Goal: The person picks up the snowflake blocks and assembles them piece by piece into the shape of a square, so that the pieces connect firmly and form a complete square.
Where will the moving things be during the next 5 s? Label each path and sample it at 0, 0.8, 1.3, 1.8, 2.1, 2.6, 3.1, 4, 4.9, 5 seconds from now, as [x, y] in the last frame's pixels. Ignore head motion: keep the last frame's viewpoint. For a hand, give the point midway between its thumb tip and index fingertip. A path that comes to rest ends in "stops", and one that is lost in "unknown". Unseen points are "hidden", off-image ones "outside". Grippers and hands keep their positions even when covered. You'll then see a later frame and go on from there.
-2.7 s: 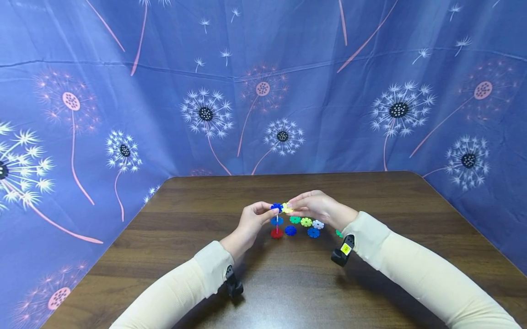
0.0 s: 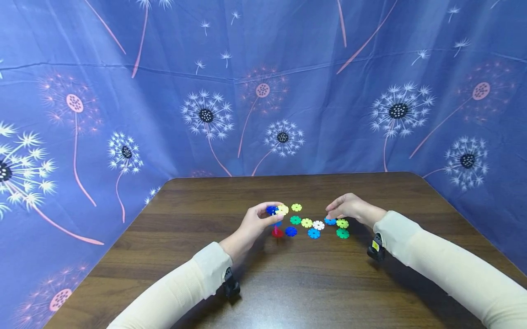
light blue snowflake block: [330, 221] [329, 219] [328, 213] [310, 208] [303, 207] [296, 209] [295, 209] [293, 209] stops
right hand: [333, 216] [335, 223] [333, 214] [317, 206] [309, 207] [302, 209] [301, 209] [299, 211] [315, 214] [318, 213]

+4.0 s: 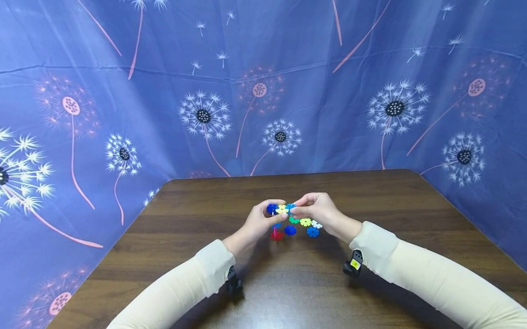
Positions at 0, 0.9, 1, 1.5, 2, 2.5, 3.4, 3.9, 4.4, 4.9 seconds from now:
yellow snowflake block: [341, 224] [341, 224] [341, 224] [341, 224] [342, 224] [340, 223] [333, 218] [310, 214] [302, 210] [300, 210]
right hand: [297, 210] [313, 212] [316, 211] [332, 214] [344, 221] [346, 226] [338, 218] [316, 213] [309, 209] [307, 209]

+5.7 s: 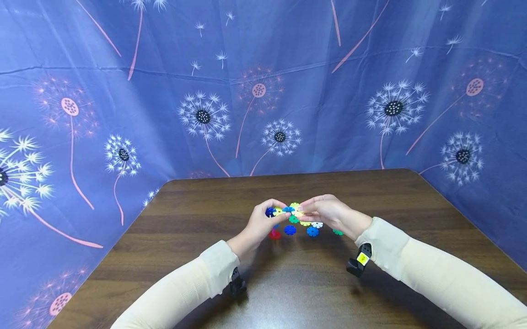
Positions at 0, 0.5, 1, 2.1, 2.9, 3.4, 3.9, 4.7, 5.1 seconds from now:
green snowflake block: [338, 232] [338, 232] [338, 232] [338, 232] [335, 231] [332, 225] [322, 212] [309, 212] [306, 210]
right hand: [304, 210] [305, 208] [305, 207] [340, 224] [343, 233] [338, 227] [329, 214] [315, 213] [312, 211]

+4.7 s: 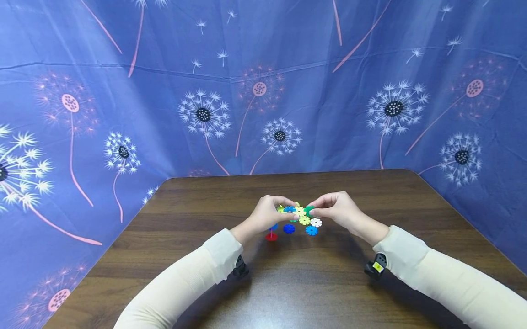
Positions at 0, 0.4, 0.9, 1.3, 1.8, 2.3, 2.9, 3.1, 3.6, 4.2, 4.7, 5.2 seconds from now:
multicolored snowflake block assembly: [279, 217] [280, 215] [281, 219] [282, 220] [285, 224] [289, 228] stops
green snowflake block: [310, 211] [306, 209] [306, 205] [305, 204] [302, 203] [290, 207] [281, 209] stops
white snowflake block: [315, 222] [315, 222] [315, 222] [315, 222] [315, 222] [315, 222] [315, 222] [316, 221] [315, 216] [302, 212] [295, 213] [293, 213]
left hand: [304, 213] [303, 212] [308, 211] [311, 210] [306, 207] [298, 211] [289, 213] stops
right hand: [314, 212] [311, 210] [312, 207] [312, 208] [321, 210] [321, 219] [320, 224] [321, 224] [321, 217] [309, 211] [301, 212] [299, 211]

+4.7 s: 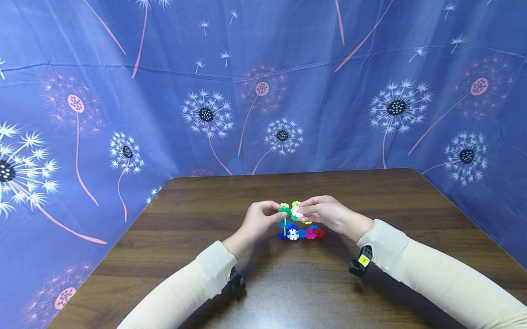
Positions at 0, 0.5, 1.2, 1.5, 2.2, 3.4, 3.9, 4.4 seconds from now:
light blue snowflake block: [314, 228] [314, 228] [314, 228] [314, 228] [314, 228] [312, 227] [310, 218] [306, 214]
right hand: [303, 211] [302, 210] [300, 211] [299, 211] [309, 214] [318, 231] [315, 219] [311, 215]

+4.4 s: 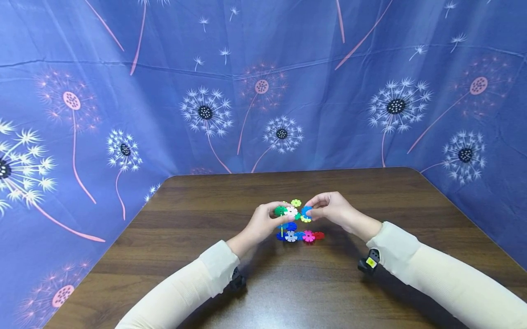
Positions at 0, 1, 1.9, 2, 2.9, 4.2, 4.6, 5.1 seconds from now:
light blue snowflake block: [306, 213] [299, 209] stops

